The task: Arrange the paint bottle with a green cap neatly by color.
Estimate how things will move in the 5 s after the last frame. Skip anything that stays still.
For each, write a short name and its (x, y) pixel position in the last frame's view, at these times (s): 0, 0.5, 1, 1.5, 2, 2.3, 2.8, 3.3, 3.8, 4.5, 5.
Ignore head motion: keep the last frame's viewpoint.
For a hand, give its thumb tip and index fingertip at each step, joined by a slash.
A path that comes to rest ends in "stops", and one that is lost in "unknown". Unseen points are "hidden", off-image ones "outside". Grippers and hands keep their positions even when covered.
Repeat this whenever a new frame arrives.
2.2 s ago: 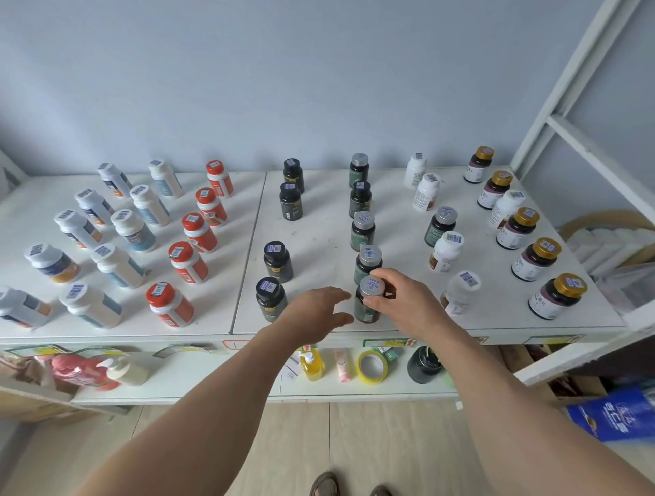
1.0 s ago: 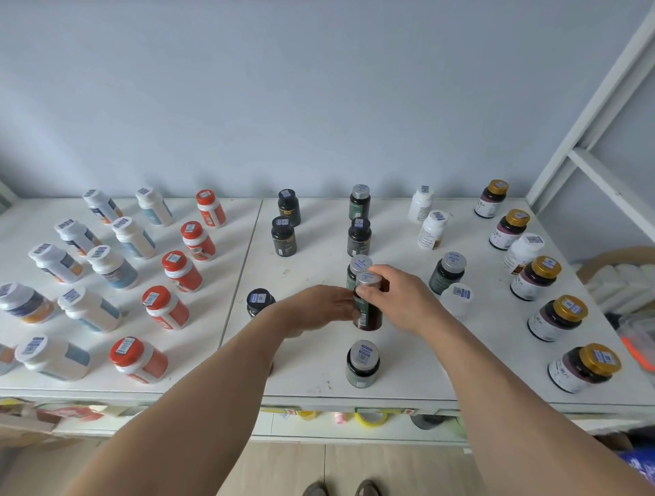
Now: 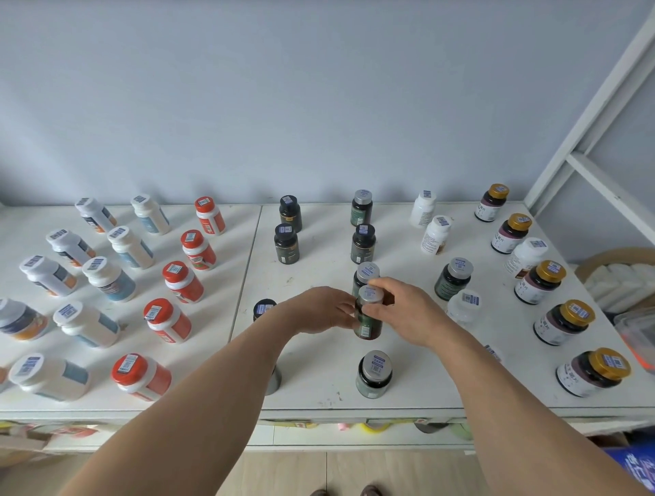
black bottle with black cap: (363, 243) (363, 243) (363, 243) (363, 243) (363, 243) (363, 243) (363, 243) (364, 234) (371, 231) (361, 229) (316, 244)
left hand: (358, 322)/(362, 307) (346, 299)/(342, 277) (352, 280)/(349, 263) (356, 271)/(363, 264) (356, 271)/(363, 265) (352, 277)/(354, 265) (345, 256)/(342, 239) (354, 246)/(357, 239) (367, 241)/(371, 238) (339, 238)/(338, 229) (288, 245)/(289, 246)
right hand: (364, 307)/(365, 282) (376, 279)/(380, 259) (355, 269)/(357, 246) (353, 244)/(365, 250) (356, 245)/(370, 251) (357, 263)/(362, 246) (364, 237)/(370, 218) (357, 222)/(358, 212) (363, 207)/(364, 209) (354, 216)/(356, 211) (307, 238)/(306, 221)

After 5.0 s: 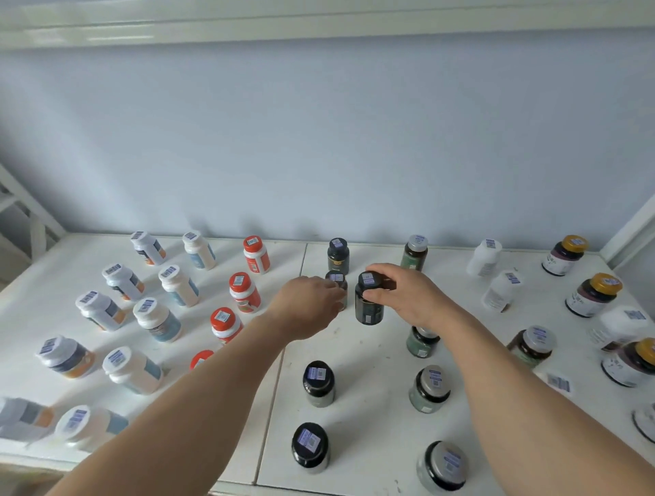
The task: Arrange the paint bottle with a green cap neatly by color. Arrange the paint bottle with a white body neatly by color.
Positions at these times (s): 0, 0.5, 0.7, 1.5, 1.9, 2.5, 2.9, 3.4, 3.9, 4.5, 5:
black bottle with black cap: (369, 298) (326, 322) (322, 328) (332, 329) stops
left hand: (341, 300)/(340, 298) (308, 308)/(311, 302) (304, 310)/(305, 306) (375, 267)/(372, 264) (400, 266)/(390, 258) (410, 259)/(410, 257) (412, 256)/(416, 253) (396, 271)/(388, 260) (401, 266)/(390, 260) (482, 342)/(462, 326) (562, 482)/(529, 433)
right hand: (363, 294)/(362, 274) (324, 322)/(327, 294) (321, 329)/(323, 302) (412, 256)/(418, 246) (410, 246)/(422, 227) (406, 238)/(416, 242) (407, 234)/(421, 243) (401, 259)/(402, 244) (419, 261)/(417, 251) (510, 350)/(506, 332) (648, 476)/(620, 432)

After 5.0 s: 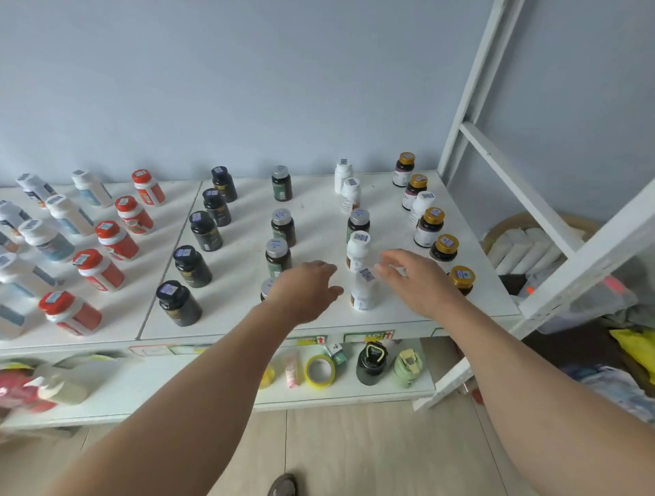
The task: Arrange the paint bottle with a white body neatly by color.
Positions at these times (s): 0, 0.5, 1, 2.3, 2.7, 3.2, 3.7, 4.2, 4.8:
left hand: (341, 283)/(333, 265) (361, 336)/(344, 297) (362, 336)/(342, 307) (354, 298)/(361, 287) (361, 294)/(365, 285) (349, 299)/(350, 283) (343, 264)/(337, 245) (355, 255)/(357, 248) (359, 246)/(361, 244)
right hand: (379, 262)/(381, 250) (383, 334)/(391, 300) (386, 337)/(392, 307) (350, 268)/(356, 267) (353, 266)/(359, 267) (355, 287)/(356, 264) (358, 247)/(366, 228) (352, 236)/(354, 226) (350, 217)/(355, 215)

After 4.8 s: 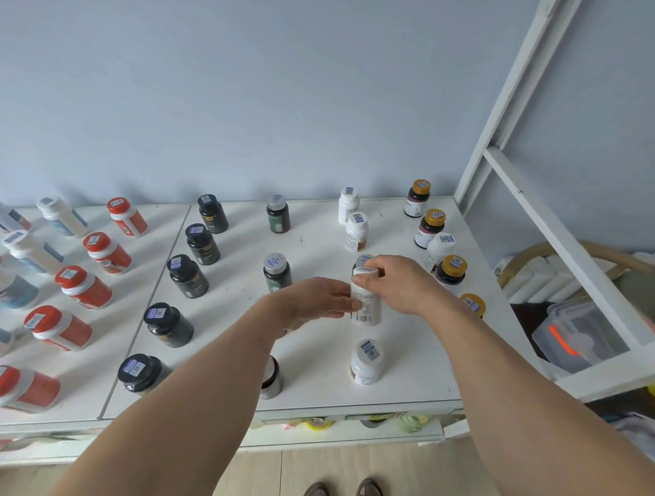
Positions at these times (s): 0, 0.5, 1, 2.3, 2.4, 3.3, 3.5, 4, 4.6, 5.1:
green bottle with silver cap: (362, 262) (362, 262) (362, 262) (361, 253) (361, 254) (358, 260) (353, 260) (315, 238) (277, 233) (278, 229)
white bottle with white cap: (365, 298) (364, 308) stops
left hand: (365, 310)/(368, 300) (346, 312)/(344, 288) (346, 286)/(341, 263) (354, 271)/(363, 262) (354, 272)/(363, 263) (344, 272)/(342, 255) (337, 265)/(340, 249) (296, 225)/(289, 223) (267, 211)/(261, 214) (270, 206)/(265, 211)
right hand: (355, 273)/(361, 264) (360, 308)/(358, 282) (362, 272)/(368, 245) (350, 230)/(364, 229) (351, 232)/(365, 231) (351, 257)/(358, 241) (346, 257)/(351, 241) (309, 238)/(317, 226) (272, 232)/(281, 220) (273, 241)/(286, 217)

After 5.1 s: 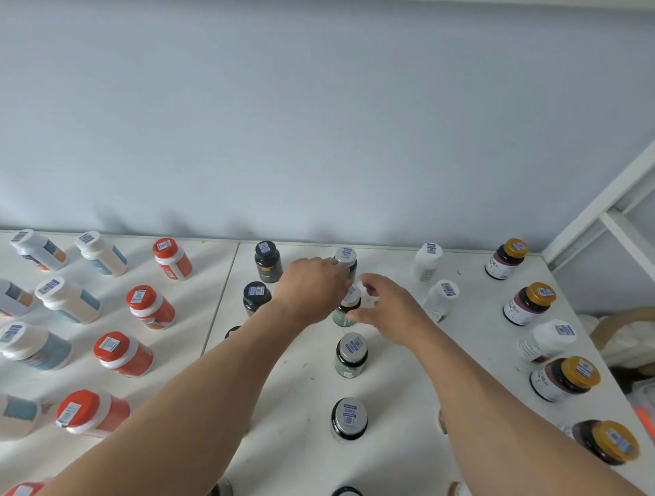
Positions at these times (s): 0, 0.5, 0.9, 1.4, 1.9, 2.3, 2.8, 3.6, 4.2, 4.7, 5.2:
left hand: (349, 273)/(338, 273) (427, 302)/(415, 277) (438, 316)/(437, 307) (440, 309)/(446, 298) (421, 305)/(418, 280) (418, 288)/(411, 275) (411, 279)/(401, 266) (420, 275)/(426, 257) (411, 272)/(409, 254) (414, 261)/(409, 242) (453, 286)/(441, 274)
right hand: (348, 313)/(359, 278) (442, 303)/(442, 269) (446, 289)/(448, 276) (447, 272)/(452, 268) (439, 284)/(447, 272) (432, 304)/(443, 285) (426, 262)/(425, 238) (426, 233)/(432, 226) (422, 253)/(427, 241) (432, 251)/(433, 237) (469, 289)/(464, 280)

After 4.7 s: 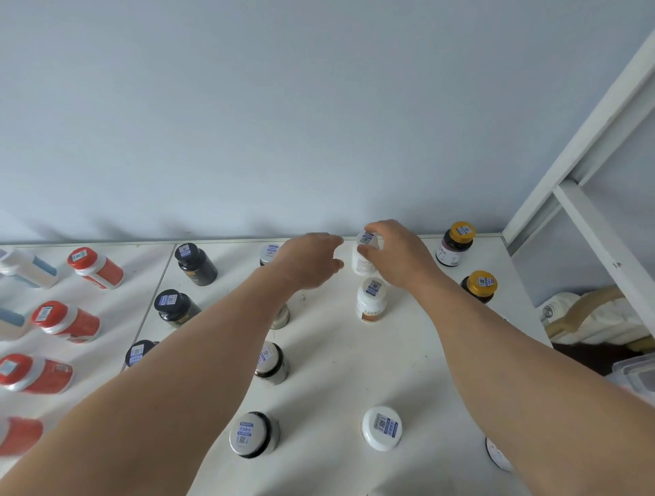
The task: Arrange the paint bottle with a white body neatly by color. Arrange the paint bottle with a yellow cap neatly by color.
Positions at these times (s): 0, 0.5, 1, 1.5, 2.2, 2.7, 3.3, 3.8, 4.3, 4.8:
left hand: (341, 256)/(341, 233) (365, 287)/(358, 272) (434, 452)/(425, 411) outside outside outside outside outside outside outside
right hand: (361, 244)/(366, 227) (382, 289)/(385, 276) (469, 427)/(464, 383) outside outside outside outside outside outside outside

